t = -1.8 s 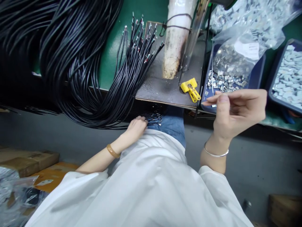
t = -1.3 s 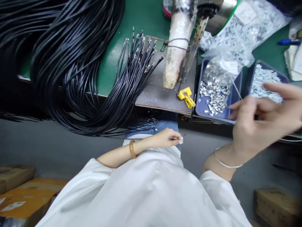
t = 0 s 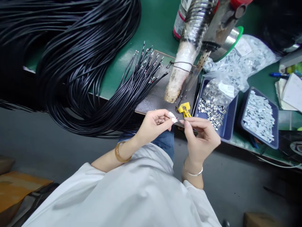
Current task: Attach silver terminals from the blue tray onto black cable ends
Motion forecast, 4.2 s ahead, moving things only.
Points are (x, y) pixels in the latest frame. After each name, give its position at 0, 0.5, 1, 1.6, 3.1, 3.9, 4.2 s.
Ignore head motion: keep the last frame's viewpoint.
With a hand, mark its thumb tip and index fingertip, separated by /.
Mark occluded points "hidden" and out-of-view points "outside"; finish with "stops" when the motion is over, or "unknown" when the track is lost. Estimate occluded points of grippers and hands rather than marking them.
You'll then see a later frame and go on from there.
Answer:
silver terminal: (180, 121) (179, 120) (177, 119) (177, 117) (178, 112) stops
left hand: (180, 122)/(175, 122) (177, 124)/(175, 125) (174, 121)/(174, 128) (174, 118)/(175, 120) (175, 115)/(174, 114) stops
right hand: (185, 122)/(187, 125) (179, 121)/(178, 122) (180, 122)/(179, 123) (179, 121)/(180, 121) (178, 118)/(178, 116) stops

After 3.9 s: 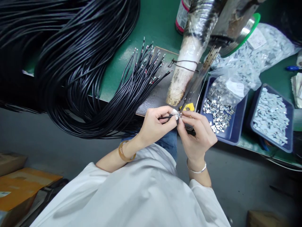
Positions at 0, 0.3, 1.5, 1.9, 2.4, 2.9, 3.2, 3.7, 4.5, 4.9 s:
black cable: (166, 117) (166, 116) (166, 115) (166, 117) (166, 117) (165, 122) (163, 124) (167, 126) (166, 117) (165, 119)
left hand: (177, 119)/(177, 120) (178, 117)/(177, 118) (177, 116)/(175, 119) (179, 117)/(177, 118) (177, 117)/(179, 119) (178, 123)/(177, 123) (175, 124)/(178, 125) (173, 125)/(180, 123) (178, 118)/(180, 117) (178, 119)/(178, 122)
right hand: (181, 120)/(180, 120) (181, 119)/(180, 119) (181, 120)/(182, 121) (180, 120)/(182, 121) (180, 118)/(181, 118) (182, 122)/(183, 124) (188, 128)/(191, 125) (219, 133)/(225, 128) (181, 122)/(183, 123) (182, 123)/(183, 124)

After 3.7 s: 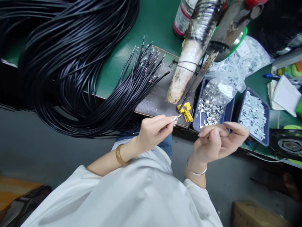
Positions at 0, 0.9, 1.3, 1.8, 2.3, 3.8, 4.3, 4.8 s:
black cable: (168, 124) (165, 115) (165, 117) (165, 117) (129, 128) hidden hidden hidden
black cable: hidden hidden hidden hidden hidden (166, 124) (166, 119) (166, 115)
left hand: (173, 122)/(179, 121) (177, 115)/(179, 115) (177, 117)/(177, 119) (176, 117)/(176, 119) (142, 125)/(144, 120) (181, 123)/(179, 125) (179, 122)/(177, 119) (181, 118)/(178, 119)
right hand: (215, 128)/(220, 124) (180, 119)/(182, 121) (180, 120)/(182, 121) (179, 122)/(181, 123) (225, 131)/(232, 127) (181, 122)/(180, 122) (189, 123)/(188, 120) (183, 122)/(185, 123)

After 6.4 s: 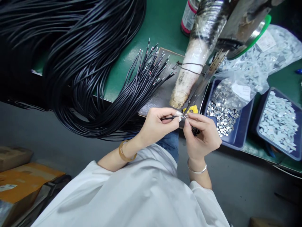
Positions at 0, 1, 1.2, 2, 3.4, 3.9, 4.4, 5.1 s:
black cable: (168, 118) (168, 119) (168, 123) (167, 124) (168, 142) (140, 96) hidden hidden
silver terminal: (185, 117) (184, 118) (184, 121) (182, 120) (178, 144) hidden hidden hidden
left hand: (181, 119)/(184, 120) (181, 122)/(182, 122) (180, 125)/(178, 126) (179, 125)/(178, 126) (172, 144)/(175, 145) (147, 100)/(151, 94) (146, 117)/(151, 112) (187, 131)/(184, 130)
right hand: (185, 121)/(186, 121) (183, 125)/(185, 128) (184, 127)/(185, 128) (186, 125)/(186, 125) unknown

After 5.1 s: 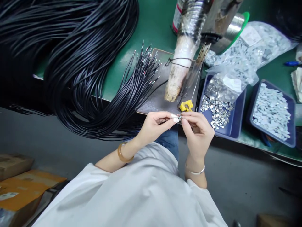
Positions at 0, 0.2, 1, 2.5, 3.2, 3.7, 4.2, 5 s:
black cable: (165, 122) (165, 123) (163, 117) (164, 113) (164, 113) (163, 112) (163, 120) (162, 119)
silver terminal: (180, 119) (180, 119) (175, 117) (179, 110) (179, 111) (177, 110) (180, 117) (178, 115)
left hand: (182, 122)/(180, 122) (180, 122)/(179, 126) (176, 119)/(175, 120) (176, 112)/(177, 114) (177, 114)/(177, 115) (176, 111)/(176, 114) (176, 119)/(177, 121) (174, 119)/(177, 118)
right hand: (183, 119)/(181, 119) (181, 120)/(180, 120) (189, 119)/(186, 116) (179, 115)/(180, 116) (179, 117)/(181, 117) (178, 115)/(178, 115) (184, 116)/(185, 117) (194, 119)/(195, 117)

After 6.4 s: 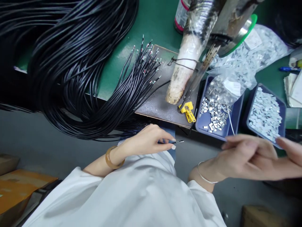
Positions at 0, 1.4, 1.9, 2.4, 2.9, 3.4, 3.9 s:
black cable: hidden (170, 135) (171, 134) (171, 136) (176, 131) (175, 130) (162, 119)
left hand: (173, 143)/(175, 141) (174, 138)/(170, 139) (176, 137)/(171, 138) (177, 142)/(176, 141) (185, 137)/(185, 135) (182, 134)/(187, 133) (171, 122)/(170, 121)
right hand: (255, 136)/(272, 135) outside (299, 156)/(290, 155) unknown

